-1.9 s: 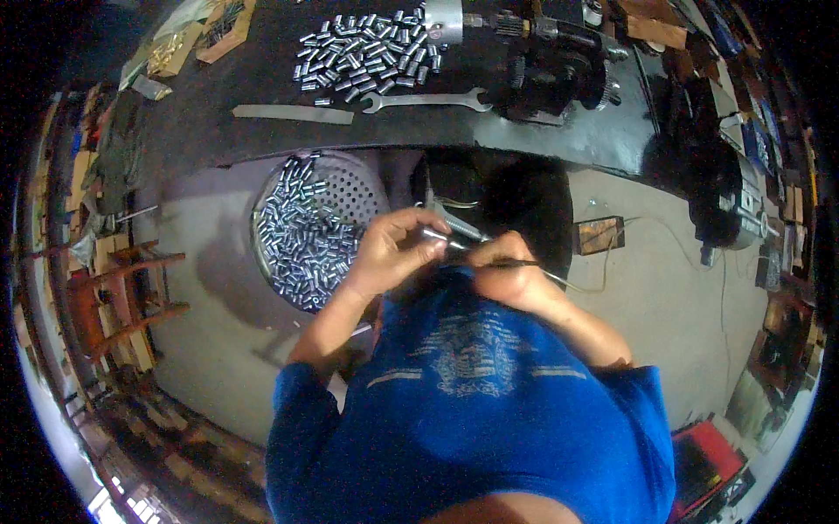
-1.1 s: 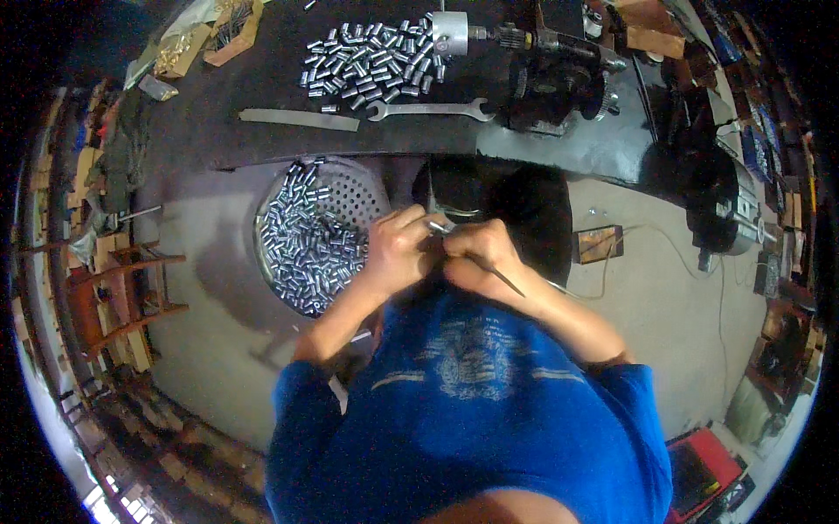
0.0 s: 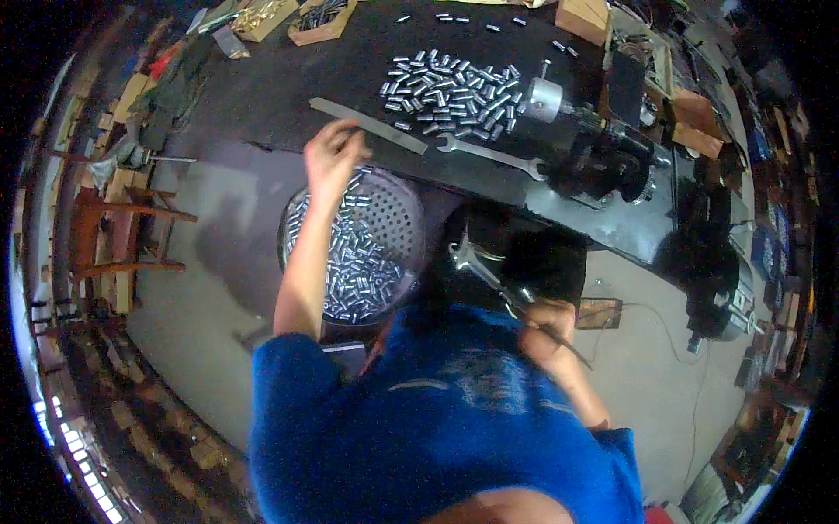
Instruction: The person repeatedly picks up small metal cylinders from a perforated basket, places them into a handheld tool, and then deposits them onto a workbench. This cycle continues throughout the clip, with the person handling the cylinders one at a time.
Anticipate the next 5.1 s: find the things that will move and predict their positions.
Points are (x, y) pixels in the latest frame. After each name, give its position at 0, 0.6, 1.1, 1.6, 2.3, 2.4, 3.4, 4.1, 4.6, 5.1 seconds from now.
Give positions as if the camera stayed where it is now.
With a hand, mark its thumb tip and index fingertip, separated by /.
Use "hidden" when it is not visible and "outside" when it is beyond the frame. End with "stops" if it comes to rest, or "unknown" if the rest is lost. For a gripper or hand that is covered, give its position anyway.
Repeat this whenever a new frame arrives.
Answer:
thin metal file: (551, 333) (547, 333) (520, 332) (518, 330) (506, 330) (506, 330) (543, 339) (559, 336) (517, 283) (565, 320)
small metal cylinder: hidden hidden (430, 257) (453, 272) (474, 278) (474, 278) (450, 246) (444, 223) (483, 238) (476, 86)
left hand: (361, 135)/(360, 123) (371, 221)/(361, 216) (425, 261)/(430, 242) (442, 256)/(462, 272) (473, 287)/(481, 279) (474, 286)/(482, 277) (447, 252)/(456, 235) (445, 226)/(447, 216) (476, 258)/(489, 242) (476, 98)/(471, 88)
right hand: (523, 328)/(541, 330) (520, 329)/(537, 331) (497, 326)/(511, 326) (491, 325)/(505, 322) (484, 327)/(491, 318) (484, 326)/(491, 317) (512, 339)/(535, 335) (522, 334)/(548, 326) (493, 284)/(508, 284) (542, 319)/(559, 322)

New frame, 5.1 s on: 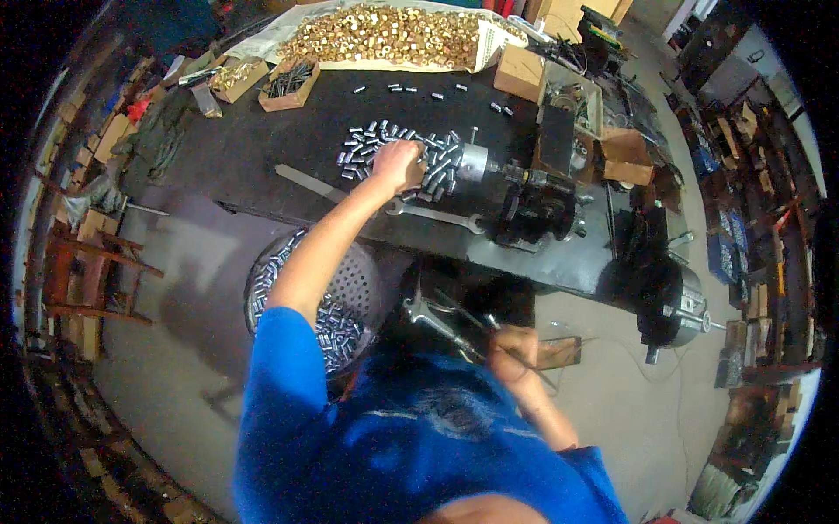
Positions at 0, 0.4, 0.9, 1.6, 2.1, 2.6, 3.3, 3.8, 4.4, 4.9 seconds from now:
thin metal file: (511, 354) (510, 363) (503, 361) (489, 366) (470, 363) (459, 367) (450, 359) (489, 350) (495, 369) (515, 339)
small metal cylinder: hidden hidden hidden (351, 284) (410, 317) (421, 326) (430, 325) (411, 301) (403, 303) (379, 271)
left hand: (422, 165)/(418, 157) (350, 182)/(344, 169) (314, 275)/(316, 263) (353, 290)/(351, 280) (397, 301)/(415, 314) (420, 321)/(425, 323) (429, 322)/(436, 321) (420, 308)/(420, 297) (401, 304)/(407, 293) (387, 276)/(386, 268)
right hand: (489, 355)/(505, 356) (483, 363)/(500, 362) (475, 361)/(493, 359) (464, 364)/(481, 364) (445, 362)/(461, 361) (438, 367)/(446, 359) (439, 357)/(444, 352) (465, 354)/(479, 355) (463, 374)/(487, 366) (482, 349)/(506, 344)

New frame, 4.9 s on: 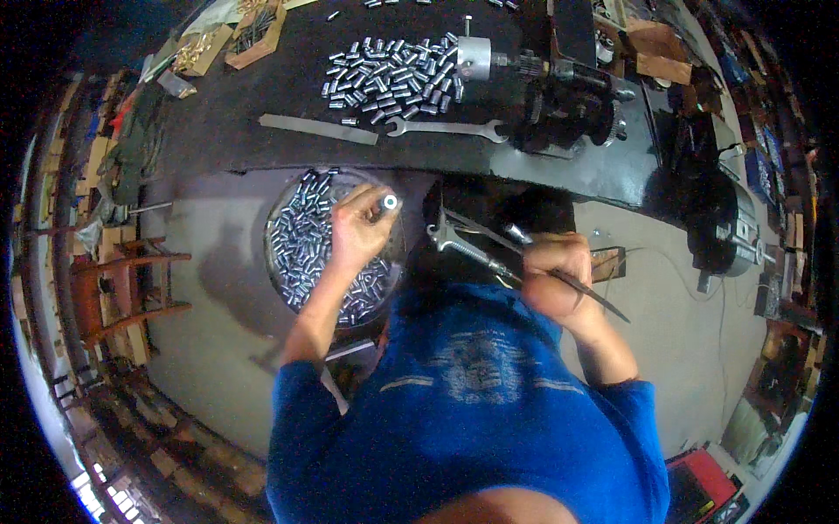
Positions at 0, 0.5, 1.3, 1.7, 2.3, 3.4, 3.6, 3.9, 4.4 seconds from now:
thin metal file: (557, 274) (510, 260) (557, 273) (551, 283) (545, 283) (488, 300) (493, 293) (497, 286) (495, 237)
small metal cylinder: (389, 203) (439, 216) (374, 42) hidden hidden hidden hidden hidden hidden
small metal cylinder: hidden hidden hidden hidden hidden (440, 260) (446, 257) (450, 256) (402, 225)
left hand: (400, 207)/(396, 198) (433, 220)/(439, 208) (380, 50)/(374, 38) (309, 171)/(303, 160) (354, 231)/(350, 225) (434, 265)/(443, 251) (439, 263)/(448, 249) (445, 263)/(453, 246) (406, 230)/(402, 217)
right hand: (517, 290)/(546, 280) (477, 265)/(498, 261) (537, 274)/(546, 280) (528, 278)/(542, 288) (527, 281)/(538, 290) (464, 302)/(468, 292) (468, 300)/(472, 290) (473, 292)/(489, 289) (485, 260)/(488, 249)

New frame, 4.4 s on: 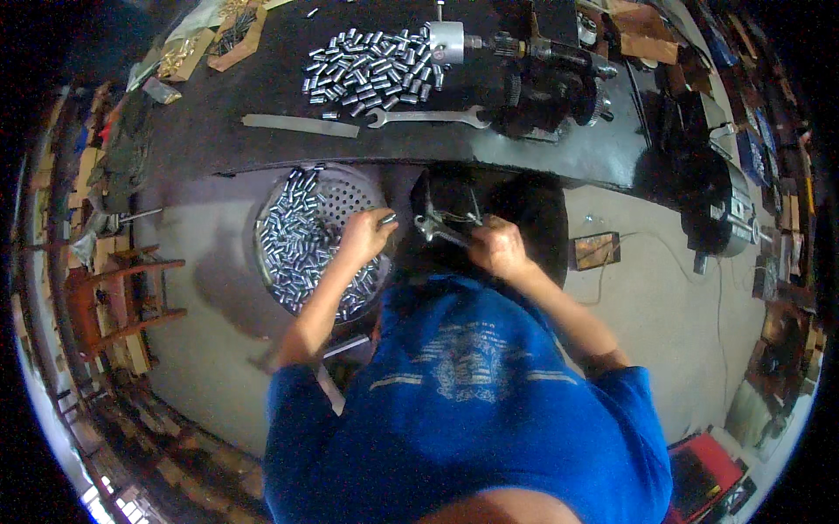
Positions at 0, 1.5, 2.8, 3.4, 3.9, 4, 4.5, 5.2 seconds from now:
thin metal file: (482, 225) (516, 288) (531, 281) (519, 278) (489, 282) (487, 282) (478, 280) (503, 273)
silver air blow gun: (443, 231) (480, 271) (497, 269) (480, 268) (460, 238) (471, 229) stops
small metal cylinder: (388, 219) (397, 228) (395, 246) (390, 248) (412, 247) (419, 248) (443, 258) (442, 238)
left hand: (392, 224)/(387, 211) (399, 233)/(400, 219) (401, 251)/(400, 238) (392, 253)/(394, 242) (415, 254)/(416, 235) (422, 259)/(423, 239) (441, 258)/(445, 252) (452, 248)/(452, 236)
right hand: (474, 249)/(476, 238) (493, 292)/(496, 277) (514, 285)/(516, 276) (495, 292)/(493, 276) (472, 292)/(477, 278) (470, 297)/(478, 282) (466, 297)/(478, 286) (475, 283)/(490, 282)

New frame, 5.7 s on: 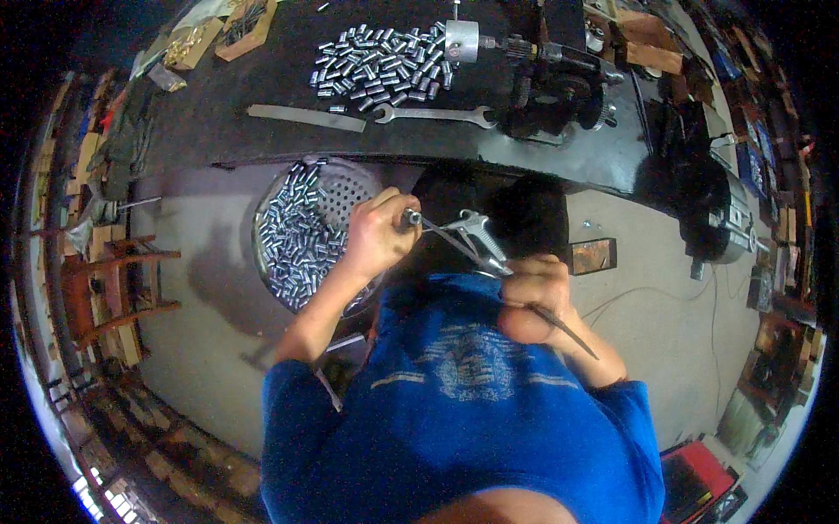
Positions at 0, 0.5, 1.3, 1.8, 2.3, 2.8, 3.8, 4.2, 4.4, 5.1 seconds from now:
thin metal file: (537, 309) (488, 265) (548, 281) (552, 282) (542, 286) (502, 287) (481, 282) (547, 298) (533, 291) (503, 245)
small metal cylinder: (412, 217) (442, 224) (371, 29) hidden hidden hidden hidden hidden hidden hidden
small metal cylinder: hidden hidden hidden hidden hidden (381, 227) (446, 240) (420, 220) (425, 224) (453, 207)
left hand: (414, 222)/(414, 210) (445, 238)/(447, 221) (380, 38)/(372, 25) (309, 229)/(307, 216) (326, 222)/(319, 216) (389, 236)/(385, 221) (454, 251)/(458, 242) (420, 223)/(424, 211) (421, 227)/(427, 214) (440, 227)/(452, 209)
right hand: (505, 315)/(532, 304) (460, 268)/(479, 264) (515, 282)/(535, 281) (520, 280)/(536, 283) (513, 284)/(526, 286) (481, 294)/(496, 290) (470, 289)/(480, 280) (513, 302)/(539, 294) (501, 298)/(526, 290) (475, 248)/(497, 250)

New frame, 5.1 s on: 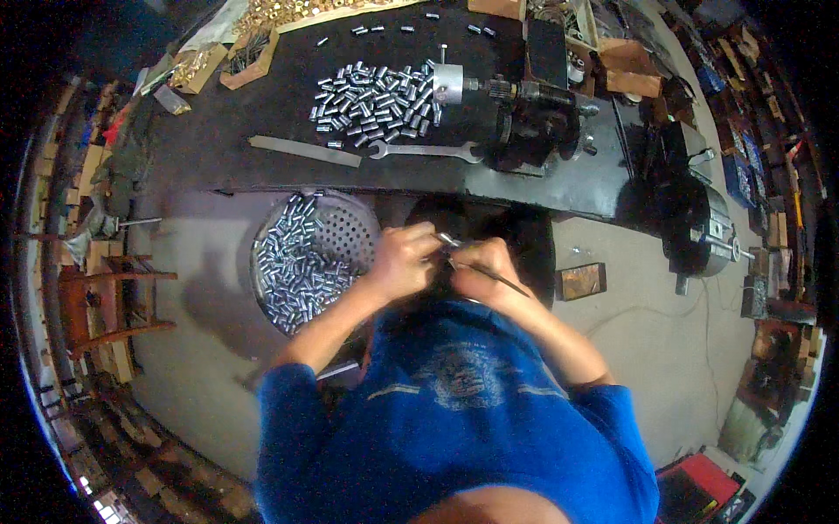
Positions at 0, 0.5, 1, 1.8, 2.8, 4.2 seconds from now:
thin metal file: (488, 272) (520, 289) (522, 302) (503, 306) (471, 321) (527, 304)
small metal cylinder: (442, 238) (371, 127) hidden hidden hidden hidden
small metal cylinder: hidden hidden hidden (346, 258) (425, 280) (375, 176)
left hand: (429, 257)/(440, 240) (382, 130)/(374, 127) (322, 130)/(320, 124) (348, 255)/(347, 260) (426, 288)/(431, 274) (382, 180)/(374, 172)
right hand: (461, 276)/(482, 277) (493, 294)/(512, 293) (493, 303)/(510, 303) (481, 313)/(493, 311) (448, 328)/(458, 315) (495, 308)/(513, 307)

